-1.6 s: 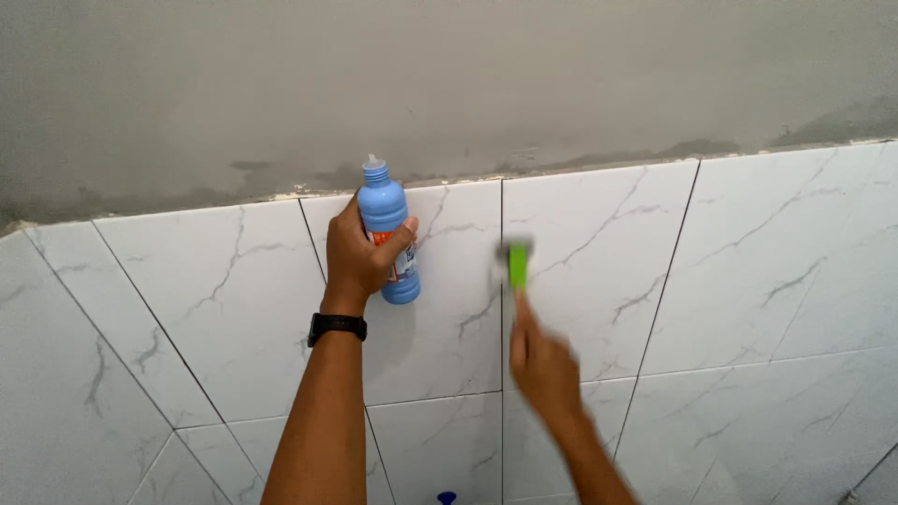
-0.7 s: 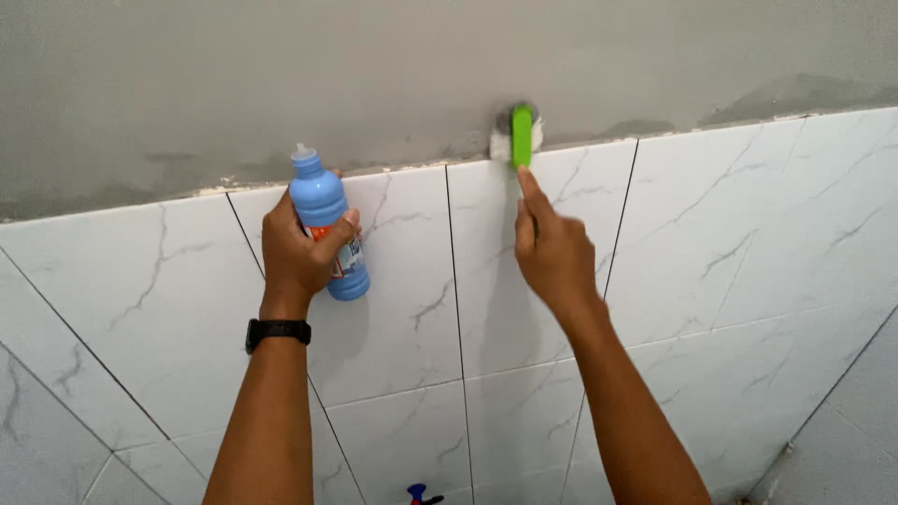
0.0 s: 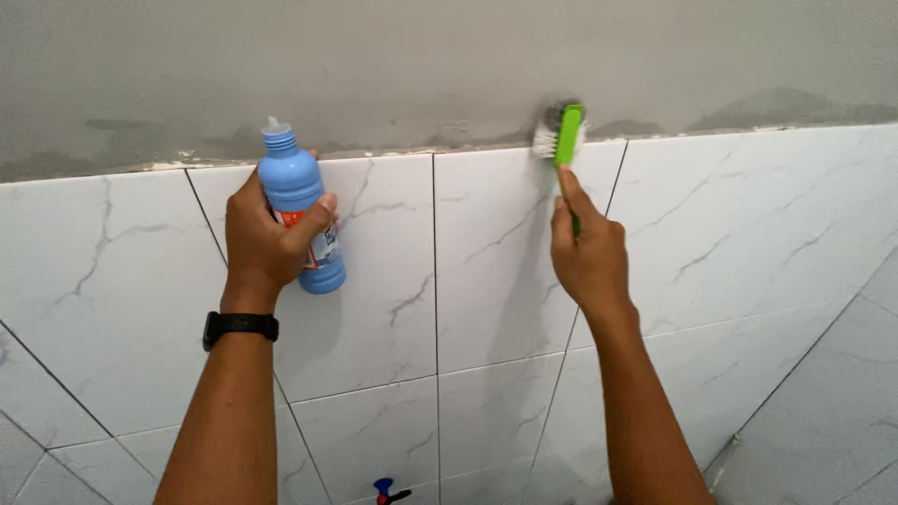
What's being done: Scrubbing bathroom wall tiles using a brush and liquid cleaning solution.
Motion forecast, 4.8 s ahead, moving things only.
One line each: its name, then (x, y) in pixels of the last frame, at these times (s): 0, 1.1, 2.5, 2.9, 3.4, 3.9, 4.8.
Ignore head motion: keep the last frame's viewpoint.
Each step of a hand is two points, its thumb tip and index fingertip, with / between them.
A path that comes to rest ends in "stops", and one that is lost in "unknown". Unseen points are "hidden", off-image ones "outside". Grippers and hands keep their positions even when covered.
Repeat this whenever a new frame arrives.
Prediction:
green scrub brush: (565, 163) (559, 363) (455, 192) (599, 180) (448, 266) (630, 225) (659, 193)
right hand: (560, 207)/(563, 163) (553, 392)/(558, 361) (460, 239)/(458, 197) (586, 213)/(601, 175) (464, 311)/(456, 270) (609, 257)/(629, 220) (640, 220)/(659, 188)

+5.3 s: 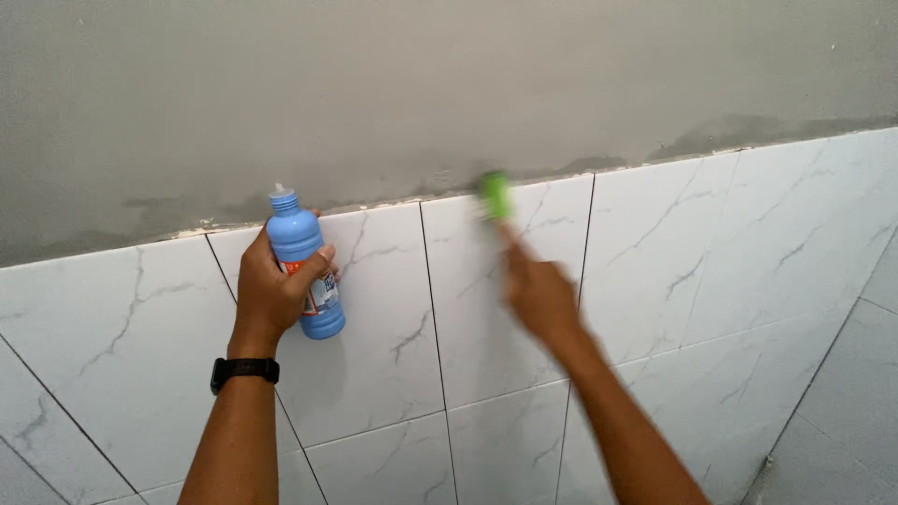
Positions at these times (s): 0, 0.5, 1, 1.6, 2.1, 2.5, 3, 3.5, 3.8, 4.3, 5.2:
light blue cleaner bottle: (305, 265) (307, 259) (299, 263) (294, 261) (295, 258) (297, 260) (294, 256) (295, 264) (291, 269) (387, 351) (380, 381)
green scrub brush: (501, 220) (476, 214) (455, 349) (447, 354) (440, 245) (452, 445) (453, 348) (445, 301) (445, 367) (456, 293) (495, 304)
left hand: (330, 250)/(317, 221) (333, 246)/(317, 218) (322, 246)/(310, 217) (319, 245)/(307, 217) (321, 242)/(305, 233) (324, 248)/(301, 233) (322, 244)/(299, 225) (319, 250)/(300, 220) (314, 251)/(292, 222) (406, 328)/(382, 307) (404, 376)/(383, 361)
right hand: (510, 257)/(508, 222) (487, 259)/(491, 218) (460, 398)/(457, 348) (447, 396)/(452, 349) (442, 293)/(440, 247) (449, 413)/(458, 373) (453, 382)/(459, 347) (450, 338)/(450, 296) (452, 407)/(451, 365) (457, 328)/(459, 291) (490, 338)/(496, 305)

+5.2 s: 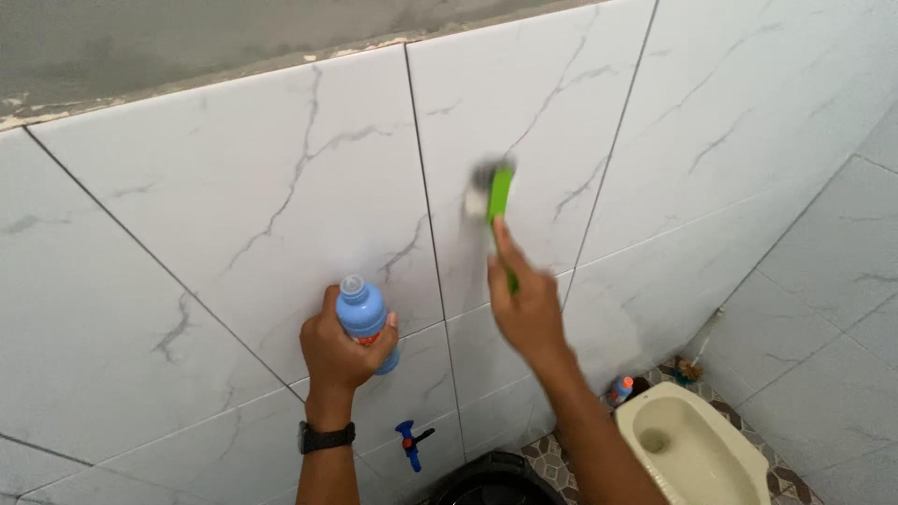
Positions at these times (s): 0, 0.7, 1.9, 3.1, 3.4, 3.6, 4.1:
green scrub brush: (498, 217) (476, 215) (460, 262) (468, 337) (447, 196) (450, 236) (443, 213)
right hand: (494, 261)/(498, 218) (475, 262)/(481, 213) (463, 295)/(463, 258) (468, 369)/(471, 335) (451, 244)/(449, 197) (452, 278)/(453, 233) (444, 258)/(444, 209)

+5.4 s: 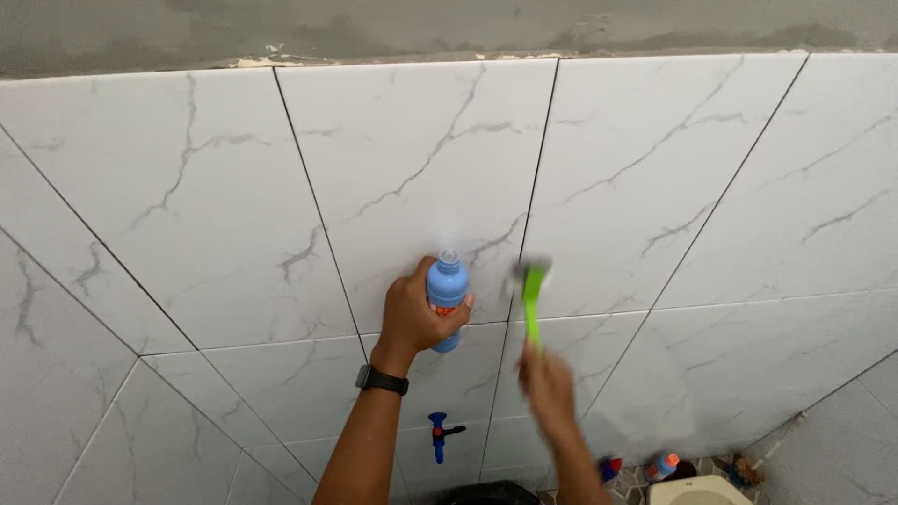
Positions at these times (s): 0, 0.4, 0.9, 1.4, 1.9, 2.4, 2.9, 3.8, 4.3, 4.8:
green scrub brush: (532, 302) (524, 316) (573, 227) (521, 377) (550, 275) (618, 201) (540, 372) (538, 245) (514, 372) (521, 337)
right hand: (533, 344)/(522, 374) (526, 352)/(518, 387) (570, 298)/(603, 251) (517, 417)/(526, 387) (552, 315)/(556, 291) (609, 256)/(623, 216) (534, 410)/(543, 382) (535, 293)/(545, 256) (509, 400)/(518, 369) (516, 378)/(530, 346)

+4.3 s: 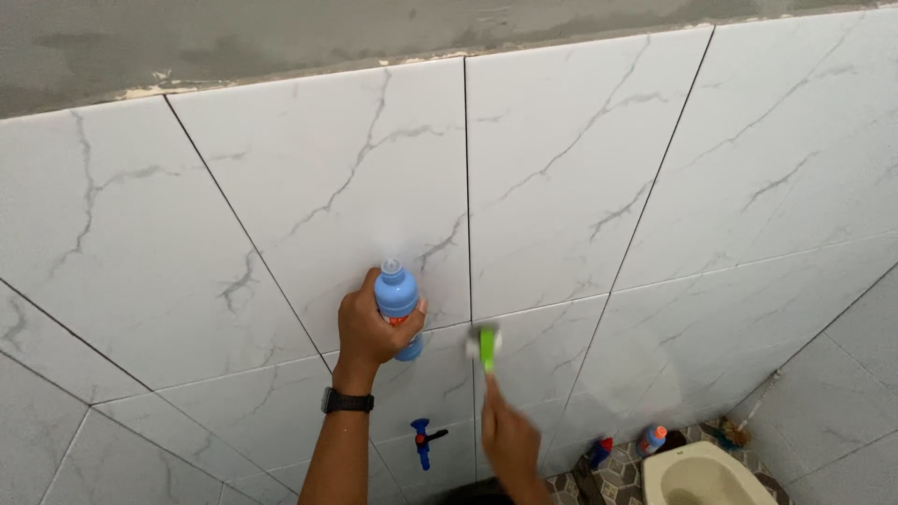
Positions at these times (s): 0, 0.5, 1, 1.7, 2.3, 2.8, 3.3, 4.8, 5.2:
green scrub brush: (488, 368) (491, 332) (545, 183) (571, 183) (579, 281) (567, 381) (618, 238) (502, 283) (685, 258)
right hand: (487, 396)/(492, 364) (490, 373)/(500, 340) (535, 246)/(547, 201) (564, 242)/(575, 200) (571, 322)/(584, 291) (581, 316)/(594, 284) (608, 276)/(625, 242) (508, 324)/(516, 291) (654, 281)/(675, 255)

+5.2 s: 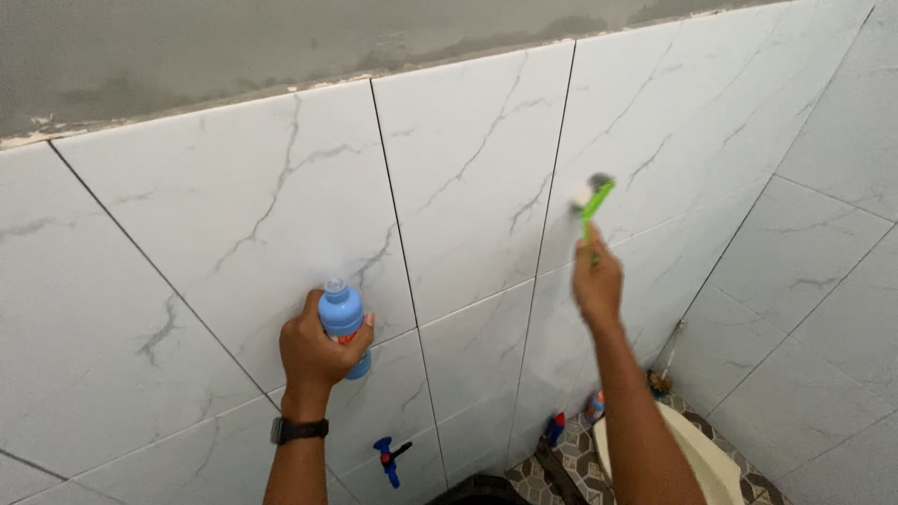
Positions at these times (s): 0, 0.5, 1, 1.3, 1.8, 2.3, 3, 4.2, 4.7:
light blue cleaner bottle: (345, 328) (311, 317) (306, 267) (265, 205) (256, 194) (267, 200) (251, 210) stops
green scrub brush: (588, 219) (427, 239) (465, 210) (507, 169) (373, 166) (621, 97) (429, 286) (475, 144) (554, 101)
left hand: (371, 318)/(342, 305) (339, 298)/(301, 287) (344, 255)/(291, 218) (313, 194)/(222, 107) (301, 186)/(239, 120) (302, 188)/(246, 113) (295, 188)/(232, 131) (296, 184)/(232, 124) (296, 188)/(235, 135)
right hand: (568, 244)/(580, 219) (446, 270)/(439, 242) (476, 247)/(472, 216) (515, 210)/(514, 175) (406, 215)/(394, 162) (610, 119)/(620, 93) (438, 322)/(431, 284) (485, 200)/(477, 150) (551, 158)/(548, 112)

